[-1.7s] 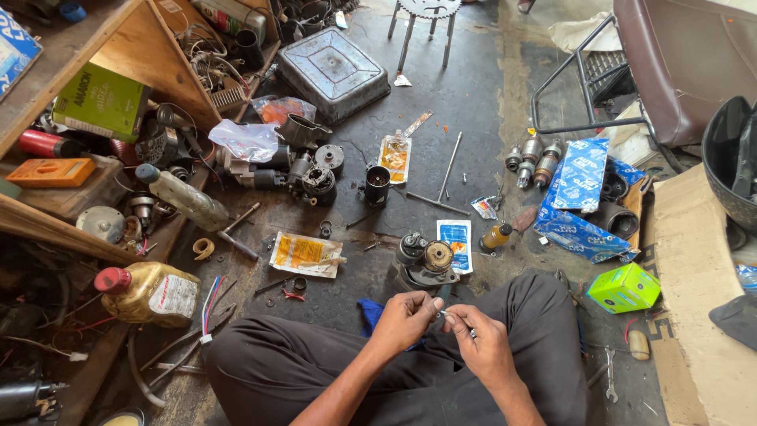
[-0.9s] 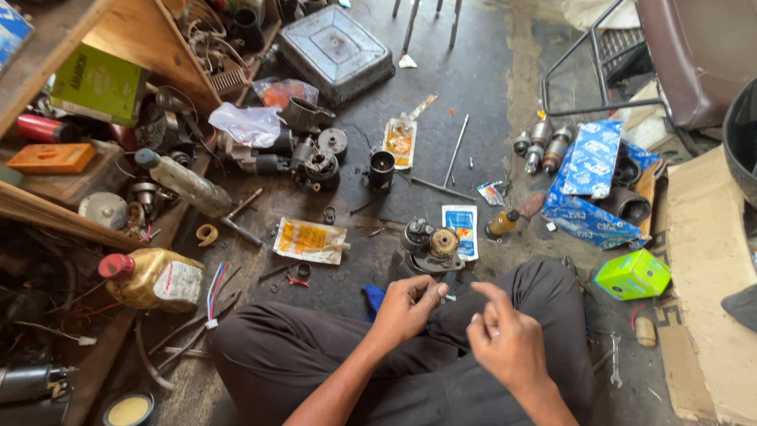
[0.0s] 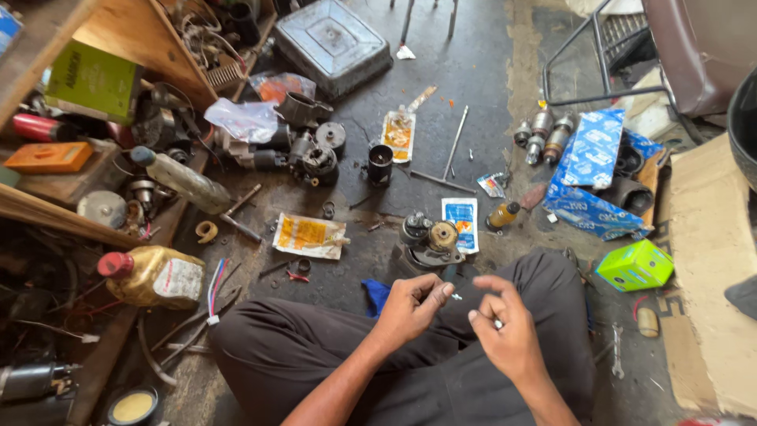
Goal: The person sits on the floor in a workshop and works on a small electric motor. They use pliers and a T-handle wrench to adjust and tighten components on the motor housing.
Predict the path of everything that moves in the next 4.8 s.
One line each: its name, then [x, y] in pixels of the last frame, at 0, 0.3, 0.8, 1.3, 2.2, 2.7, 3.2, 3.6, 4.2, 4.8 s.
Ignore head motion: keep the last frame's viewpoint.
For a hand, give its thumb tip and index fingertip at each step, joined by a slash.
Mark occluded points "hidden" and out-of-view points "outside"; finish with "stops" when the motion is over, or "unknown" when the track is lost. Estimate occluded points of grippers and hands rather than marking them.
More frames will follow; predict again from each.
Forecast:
left hand: [450, 288]/[439, 303] [450, 288]/[439, 302] [453, 290]/[440, 301] [460, 297]/[451, 298] [460, 305]/[456, 299] stops
right hand: [469, 321]/[471, 305] [469, 324]/[468, 300] [469, 313]/[463, 306] [473, 296]/[466, 306] [469, 296]/[461, 301] [470, 300]/[463, 300] stops

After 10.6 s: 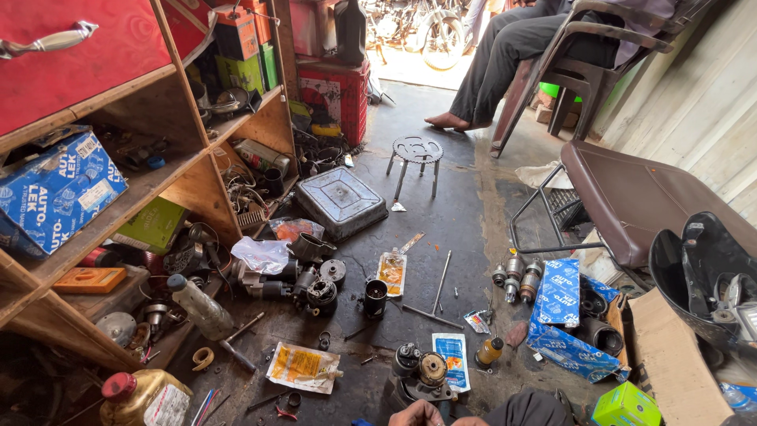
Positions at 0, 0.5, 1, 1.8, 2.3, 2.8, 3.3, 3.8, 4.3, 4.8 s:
small silver bolt with nut: hidden hidden hidden outside [452, 425] outside outside [453, 420] [456, 420] [412, 381]
left hand: [439, 412]/[432, 419] [441, 413]/[435, 416] [442, 417]/[433, 419] [440, 417]/outside [447, 420]/[438, 425] outside/[439, 424] [442, 414]/outside [448, 423]/[445, 409] [448, 423]/[448, 410] [415, 388]/[421, 387]

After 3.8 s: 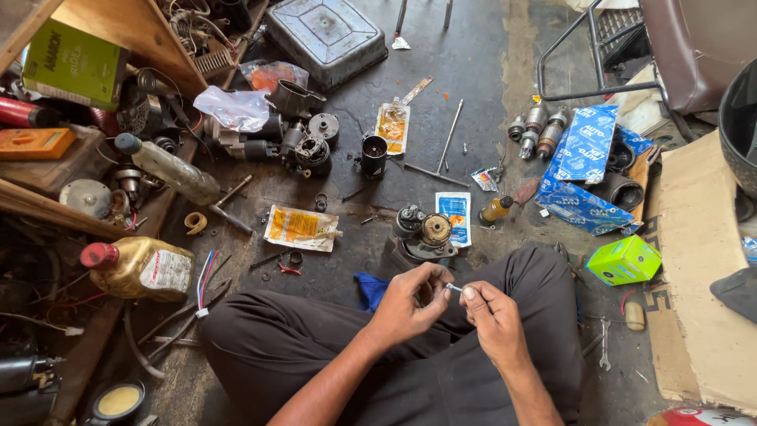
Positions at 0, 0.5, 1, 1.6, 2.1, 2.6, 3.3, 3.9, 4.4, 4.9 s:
blue-handled pliers: [574, 282] [574, 282] [574, 282] [574, 282] [577, 292] [486, 298] [472, 292] [454, 279] [391, 272] [356, 300]
small silver bolt with nut: [454, 288] [458, 288] [412, 250] [442, 278] [442, 273] [453, 279] [451, 276] [429, 269] [380, 254] [375, 279]
left hand: [449, 294]/[448, 281] [449, 293]/[450, 280] [415, 257]/[423, 255] [441, 285]/[448, 279] [438, 280]/[446, 279] [444, 287]/[450, 280] [442, 287]/[448, 284] [473, 318]/[477, 291] [413, 319]/[406, 308] [394, 342]/[391, 329]
right hand: [469, 291]/[462, 302] [472, 291]/[466, 305] [450, 333]/[440, 322] [567, 287]/[573, 290] [575, 288]/[575, 282] [525, 355]/[507, 321] [503, 348]/[484, 317] [476, 330]/[484, 307] [466, 189]/[464, 175] [441, 174]/[441, 162]

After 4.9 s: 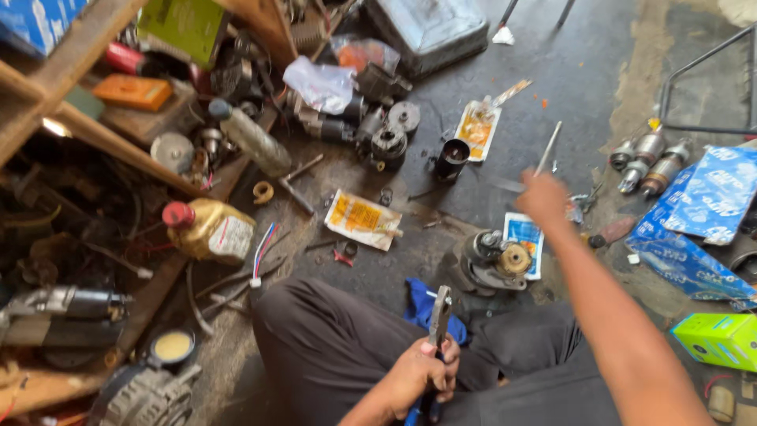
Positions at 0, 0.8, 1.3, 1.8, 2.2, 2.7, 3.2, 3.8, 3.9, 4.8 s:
blue-handled pliers: [434, 343] [454, 373] [459, 377] [453, 372] [453, 369] [452, 369] [455, 373] [460, 378] [460, 377] [462, 364]
steel T-handle wrench: [539, 168] [637, 410] [624, 401] [627, 404] [621, 394] [615, 395] [607, 390] [596, 392] [596, 392] [627, 368]
small silver bolt with nut: [438, 297] [464, 314] [470, 319] [464, 316] [463, 313] [461, 315] [463, 321] [466, 326] [466, 327] [457, 306]
left hand: [446, 371]/[445, 355] [459, 399]/[461, 377] [462, 403]/[464, 382] [459, 399]/[460, 379] [460, 395]/[460, 377] [462, 393]/[457, 379] [463, 395]/[458, 381] [462, 395]/[456, 387] [461, 395]/[457, 387] [460, 382]/[461, 368]
right hand: [527, 191]/[530, 177] [710, 414]/[726, 406] [697, 416]/outside outside/[704, 417] [676, 400]/[699, 415] [658, 388]/[676, 412] [646, 385]/[649, 398] [633, 397]/[630, 412] [632, 399]/[625, 407] [696, 381]/[686, 404]

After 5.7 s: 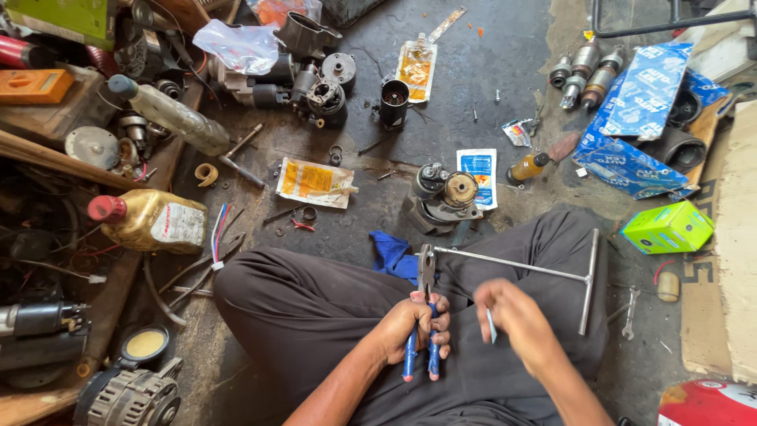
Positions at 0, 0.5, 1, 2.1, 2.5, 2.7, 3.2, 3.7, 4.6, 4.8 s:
blue-handled pliers: [425, 302] [436, 322] [431, 318] [441, 304] [444, 310] [444, 311] [444, 311] [436, 307] [432, 307] [429, 307]
small silver bolt with nut: [426, 254] [445, 255] [423, 239] [446, 251] [444, 251] [446, 251] [446, 251] [445, 249] [443, 250] [438, 250]
small silver bolt: [491, 325] [471, 267] hidden hidden hidden hidden hidden hidden hidden hidden
left hand: [428, 329]/[437, 309] [432, 352]/[468, 334] [428, 351]/[465, 309] [440, 332]/[465, 298] [450, 331]/[465, 314] [450, 332]/[469, 307] [451, 331]/[464, 309] [454, 330]/[451, 318] [443, 335]/[444, 315] [439, 336]/[439, 317]
right hand: [483, 311]/[472, 302] [448, 278]/[443, 272] [436, 237]/[431, 232] [463, 263]/[457, 251] [454, 269]/[455, 257] [456, 270]/[455, 255] [456, 268]/[456, 257] [454, 266]/[454, 256] [478, 271]/[481, 251] [543, 297]/[545, 269]

